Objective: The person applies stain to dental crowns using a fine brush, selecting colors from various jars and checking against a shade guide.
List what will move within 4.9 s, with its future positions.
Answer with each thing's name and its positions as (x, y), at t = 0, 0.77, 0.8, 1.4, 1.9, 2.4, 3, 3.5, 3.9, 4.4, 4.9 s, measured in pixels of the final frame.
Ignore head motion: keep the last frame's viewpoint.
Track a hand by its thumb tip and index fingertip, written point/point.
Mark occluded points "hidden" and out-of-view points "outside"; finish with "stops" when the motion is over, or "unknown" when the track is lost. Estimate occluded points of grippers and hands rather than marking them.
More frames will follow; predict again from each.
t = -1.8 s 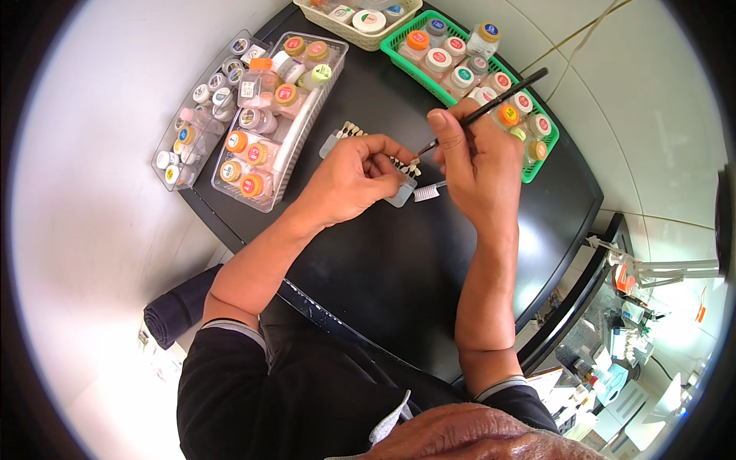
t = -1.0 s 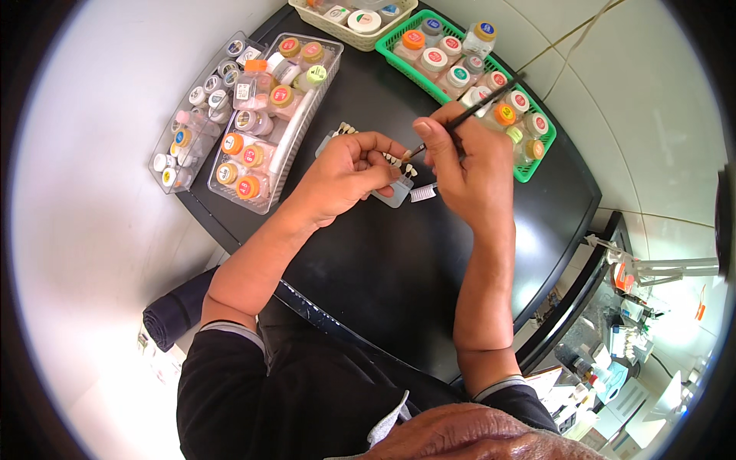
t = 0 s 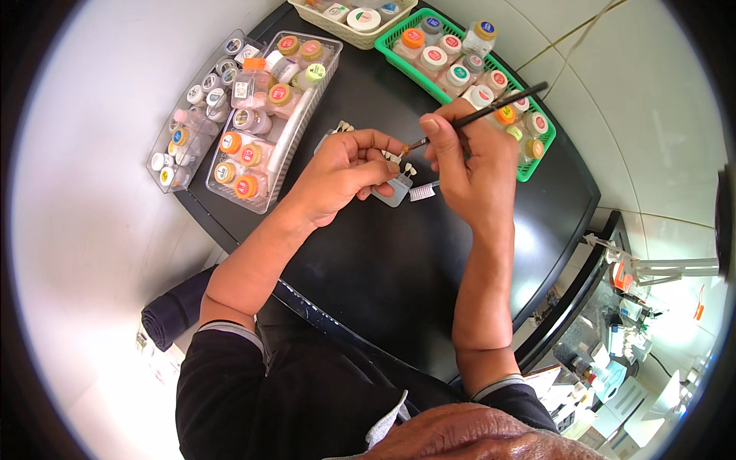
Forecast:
fine black-handled brush: (474, 116) (474, 115) (477, 115) (505, 119) (486, 116) (491, 114) (499, 116) (488, 115) (505, 118) (496, 117) (478, 115)
right hand: (422, 116)/(431, 129) (431, 111)/(435, 128) (429, 112)/(434, 129) (460, 103)/(455, 123) (425, 118)/(434, 128) (447, 104)/(447, 119) (448, 109)/(449, 122) (439, 112)/(442, 129) (457, 106)/(454, 125) (447, 109)/(446, 125) (435, 112)/(439, 133)

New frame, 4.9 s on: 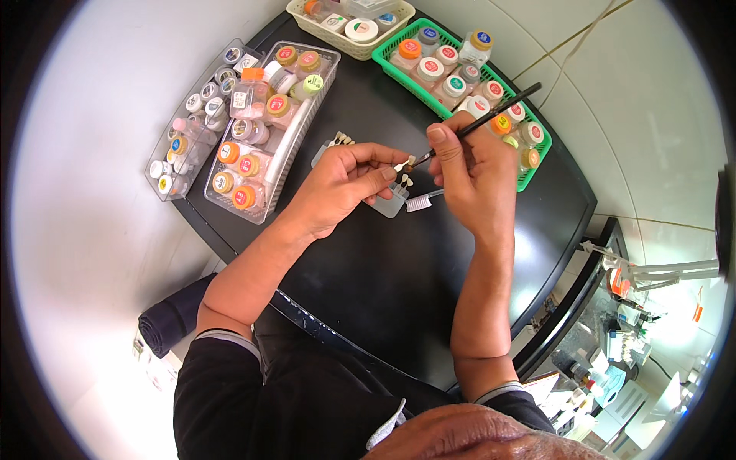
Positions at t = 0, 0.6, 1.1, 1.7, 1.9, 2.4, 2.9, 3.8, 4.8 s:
fine black-handled brush: (474, 125) (466, 126) (489, 127) (485, 126) (483, 126) (483, 128) (471, 127) (457, 135) (425, 141)
left hand: (397, 174)/(407, 161) (396, 172)/(408, 161) (397, 176)/(409, 163) (395, 175)/(407, 162) (396, 176)/(407, 164) (395, 175)/(406, 162) (395, 174)/(406, 163) (386, 156)/(385, 153) (385, 204)/(366, 109)
right hand: (430, 122)/(435, 144) (420, 128)/(428, 146) (439, 118)/(437, 134) (440, 119)/(445, 138) (438, 120)/(443, 137) (428, 124)/(437, 140) (426, 126)/(436, 140) (423, 143)/(415, 126) (413, 162)/(417, 157)

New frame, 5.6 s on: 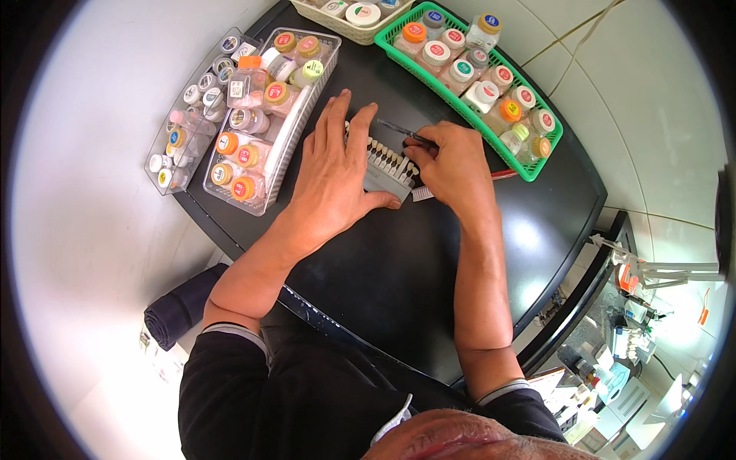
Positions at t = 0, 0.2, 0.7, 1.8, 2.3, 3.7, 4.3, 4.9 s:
fine black-handled brush: (414, 137) (414, 135) (419, 132) (415, 141) (406, 144) (468, 119) (539, 123) (509, 133)
tooth shade tab on metal stem: (408, 170) (408, 170) (408, 170) (408, 170) (407, 173) (406, 146) (406, 140) (398, 130)
left hand: (386, 199)/(370, 105) (386, 198)/(369, 106) (386, 198)/(369, 105) (386, 197)/(372, 108) (387, 196)/(375, 106) (399, 157)/(402, 150) (393, 150)/(403, 139) (389, 143)/(398, 118)
right hand: (414, 149)/(416, 139) (413, 150)/(413, 143) (422, 148)/(420, 139) (414, 153)/(413, 144) (419, 164)/(419, 159) (422, 133)/(420, 128) (514, 94)/(471, 95) (468, 106)/(459, 117)

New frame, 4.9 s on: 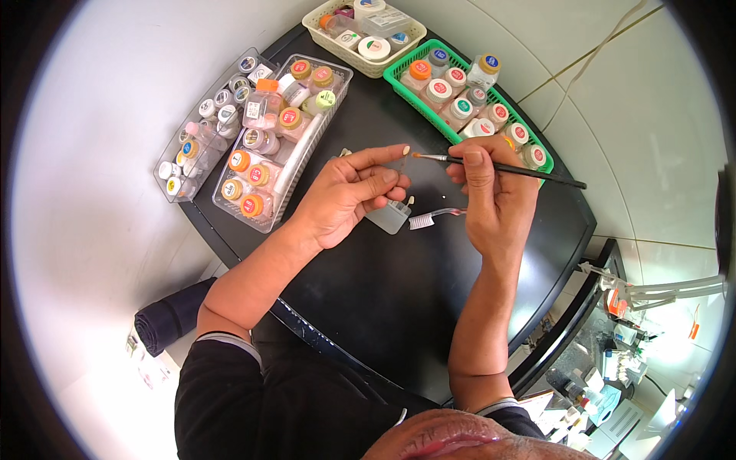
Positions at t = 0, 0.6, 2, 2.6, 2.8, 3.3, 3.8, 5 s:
fine black-handled brush: (501, 168) (496, 165) (511, 163) (491, 161) (489, 160) (458, 185) (493, 160) (498, 157)
tooth shade tab on metal stem: (401, 163) (404, 168) (409, 178) stops
left hand: (391, 173)/(401, 151) (390, 179)/(406, 150) (398, 185)/(410, 158) (397, 187)/(408, 169) (396, 187)/(407, 168) (400, 191)/(405, 178) (400, 191)/(409, 166) (403, 193)/(412, 177)
right hand: (465, 143)/(457, 153) (458, 146)/(453, 153) (486, 138)/(471, 154) (451, 145)/(450, 157) (453, 143)/(452, 156) (426, 169)/(424, 160) (458, 148)/(445, 141) (462, 144)/(453, 152)

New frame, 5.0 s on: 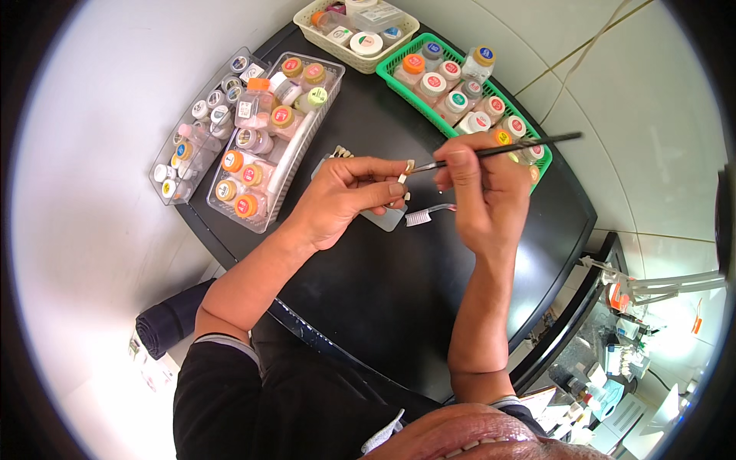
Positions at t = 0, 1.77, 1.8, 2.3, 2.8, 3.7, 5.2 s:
right hand: (457, 138)/(449, 146) (444, 144)/(441, 149) (446, 144)/(443, 149) (447, 142)/(441, 147) (434, 145)/(434, 151) (454, 142)/(446, 152) (434, 143)/(435, 149)

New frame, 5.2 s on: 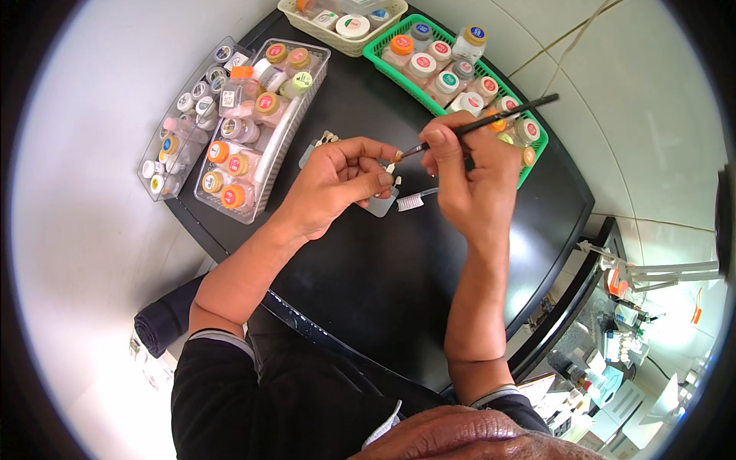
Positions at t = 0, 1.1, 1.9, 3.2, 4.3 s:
fine black-handled brush: (477, 124) (491, 126) (490, 124) (471, 132) (497, 133)
tooth shade tab on metal stem: (391, 168) (394, 167) (393, 168) (393, 156) (385, 149)
left hand: (389, 178)/(397, 158) (391, 175)/(400, 160) (390, 175)/(400, 158) (387, 165)/(397, 144) (364, 153)/(389, 134)
right hand: (425, 124)/(426, 131) (446, 119)/(441, 127) (446, 119)/(439, 127) (437, 131)/(434, 116) (449, 122)/(443, 124)

